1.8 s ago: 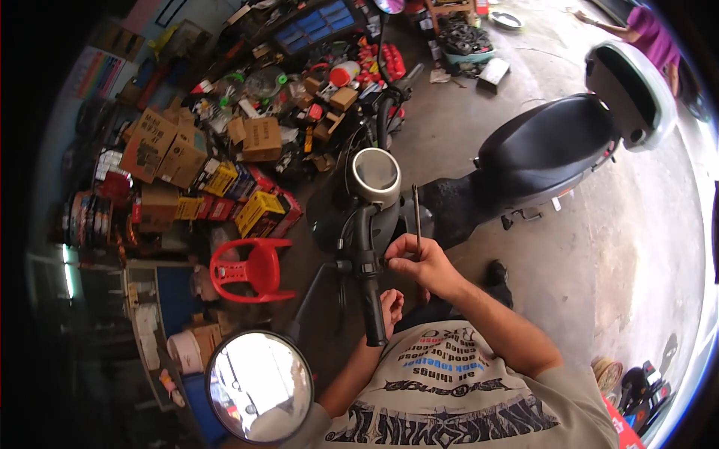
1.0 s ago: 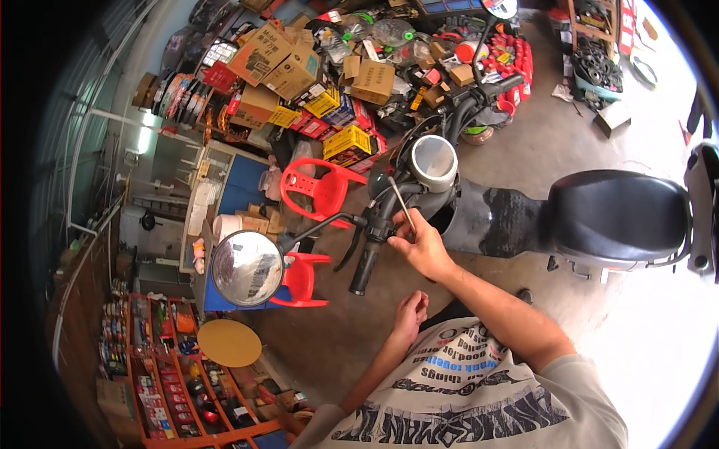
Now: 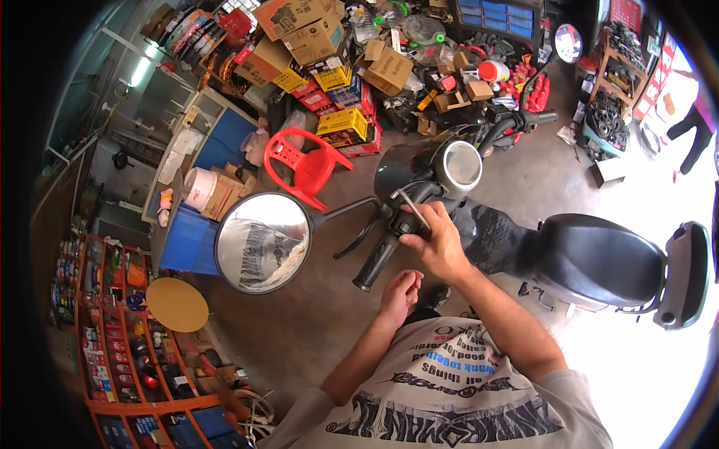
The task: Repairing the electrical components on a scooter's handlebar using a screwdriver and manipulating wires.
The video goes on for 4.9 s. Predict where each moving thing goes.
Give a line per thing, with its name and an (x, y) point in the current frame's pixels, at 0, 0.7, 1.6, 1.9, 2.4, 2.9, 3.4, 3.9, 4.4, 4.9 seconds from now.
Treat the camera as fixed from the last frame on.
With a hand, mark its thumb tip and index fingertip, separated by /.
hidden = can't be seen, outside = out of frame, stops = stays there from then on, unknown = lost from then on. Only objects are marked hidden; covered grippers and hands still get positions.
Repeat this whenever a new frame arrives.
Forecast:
long screwdriver with dark red handle: (428, 227) (469, 265) (481, 266) (482, 266) (482, 265) (480, 265) (483, 267) (486, 266) (492, 267) (485, 267)
black wired switch housing: (406, 223) (443, 253) (454, 260) (454, 259) (453, 259) (453, 259) (455, 259) (456, 257) (462, 255) (456, 258)
left hand: (412, 272)/(420, 276) (418, 254)/(428, 256) (440, 261)/(446, 260) (440, 261)/(447, 259) (436, 259)/(444, 259) (439, 259)/(445, 261) (440, 259)/(446, 260) (441, 258)/(450, 259) (447, 257)/(454, 257) (445, 252)/(459, 255)
right hand: (407, 240)/(410, 208) (449, 269)/(455, 245) (458, 274)/(463, 253) (459, 275)/(463, 254) (459, 274)/(464, 253) (460, 273)/(463, 253) (462, 272)/(465, 253) (464, 273)/(468, 251) (470, 270)/(476, 249) (465, 272)/(466, 265)

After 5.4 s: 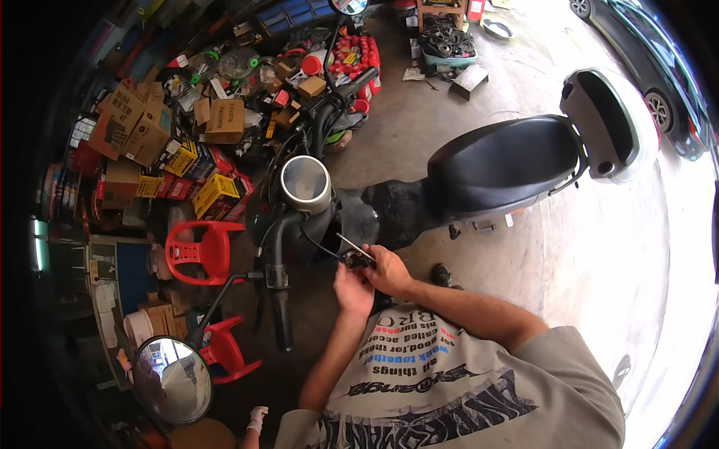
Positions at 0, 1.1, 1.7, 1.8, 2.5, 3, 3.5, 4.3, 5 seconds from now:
long screwdriver with dark red handle: (370, 257) (463, 237) (517, 213) (515, 200) (501, 160) (503, 160) (501, 160) (498, 159) (477, 279)
black wired switch housing: (354, 259) (350, 269) (339, 280) (335, 283) stops
left hand: (341, 261)/(358, 251) (332, 269)/(349, 257) (337, 277)/(337, 270) (336, 276)/(335, 274) (335, 277)/(333, 275) (337, 276)/(336, 274) (337, 277)/(336, 274) (341, 286)/(338, 275) (350, 291)/(332, 271)
right hand: (364, 267)/(367, 255) (453, 239)/(457, 238) (508, 201)/(508, 205) (507, 187)/(508, 190) (497, 160)/(502, 161) (497, 162)/(504, 159) (495, 165)/(502, 161) (498, 160)/(501, 155) (471, 271)/(472, 270)

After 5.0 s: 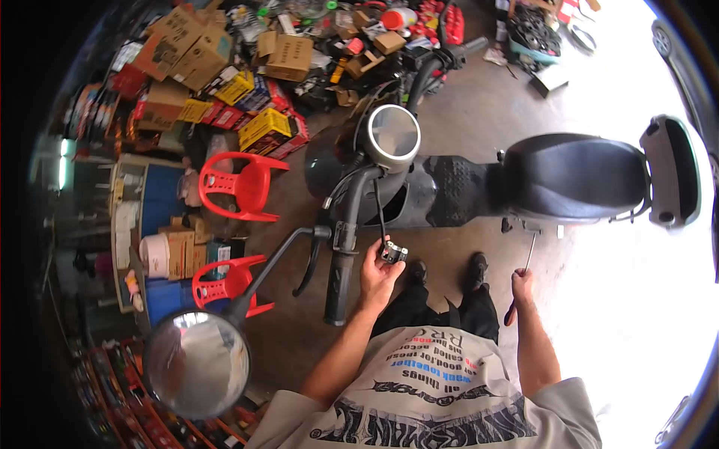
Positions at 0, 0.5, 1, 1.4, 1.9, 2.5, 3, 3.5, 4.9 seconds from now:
long screwdriver with dark red handle: (522, 282) (492, 292) (469, 278) (471, 276) (515, 302) (536, 281) (495, 282) (481, 290) (481, 294)
black wired switch housing: (392, 253) (387, 255) (363, 265) (374, 257) (399, 249) (403, 248) (401, 249) (398, 249) hidden
left hand: (407, 264)/(392, 237) (396, 267)/(381, 241) (373, 270)/(351, 251) (390, 265)/(359, 244) (414, 256)/(400, 234) (399, 255)/(406, 233) (404, 258)/(395, 231) (404, 260)/(392, 230) unknown
right hand: (519, 272)/(520, 272) (486, 282)/(486, 283) (463, 268)/(464, 271) (469, 268)/(467, 269) (519, 294)/(511, 296) (539, 317)/(546, 289) (538, 313)/(542, 295) (522, 320)/(530, 300) (525, 327)/(529, 310)

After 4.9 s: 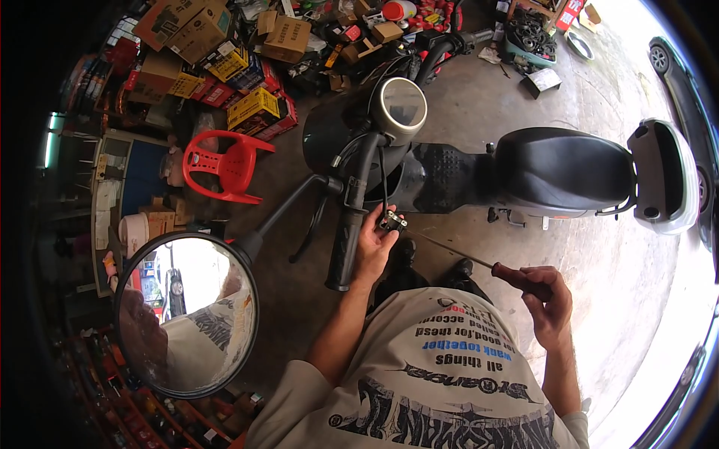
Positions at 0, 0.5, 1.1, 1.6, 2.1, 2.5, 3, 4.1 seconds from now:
long screwdriver with dark red handle: (484, 264) (475, 261) (468, 259) (478, 254) (489, 251) (494, 246) stops
right hand: (528, 296)/(532, 279) (519, 287)/(529, 265) (509, 287)/(518, 267) (525, 276)/(531, 261) (535, 272)/(542, 255) (549, 265)/(549, 248) (551, 263)/(556, 234) (551, 258)/(555, 223)

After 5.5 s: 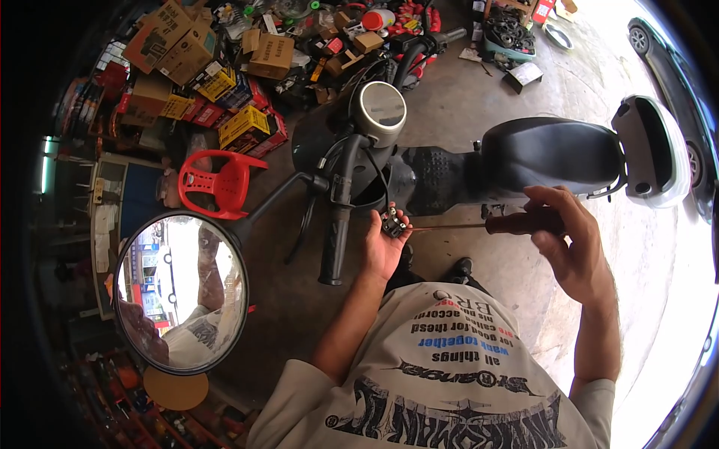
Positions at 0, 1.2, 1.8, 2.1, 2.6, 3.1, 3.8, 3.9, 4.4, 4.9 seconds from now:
long screwdriver with dark red handle: (483, 226) (492, 225) (472, 228) (472, 229) (466, 225) (451, 230) (456, 223) (452, 225) stops
right hand: (543, 235)/(535, 193) (554, 239)/(554, 222) (530, 242)/(535, 223) (530, 241)/(534, 223) (518, 229)/(527, 207) (498, 250)/(502, 224) (505, 241)/(504, 214) (501, 243)/(500, 216) (503, 237)/(504, 208) (498, 241)/(499, 217)

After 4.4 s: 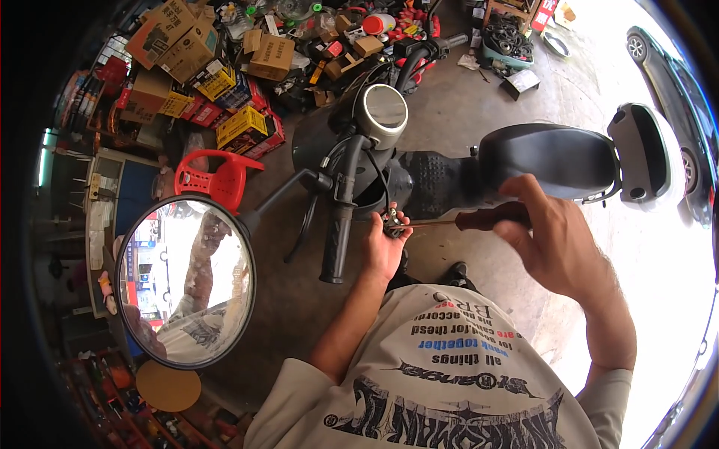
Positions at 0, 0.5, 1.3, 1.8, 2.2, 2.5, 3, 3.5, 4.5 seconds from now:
right hand: (504, 236)/(506, 208) (500, 239)/(501, 216) (512, 231)/(508, 207) (504, 228)/(495, 186) (504, 231)/(498, 186) (512, 229)/(499, 189) (514, 226)/(501, 194) (521, 219)/(508, 198) (440, 225)/(440, 219)

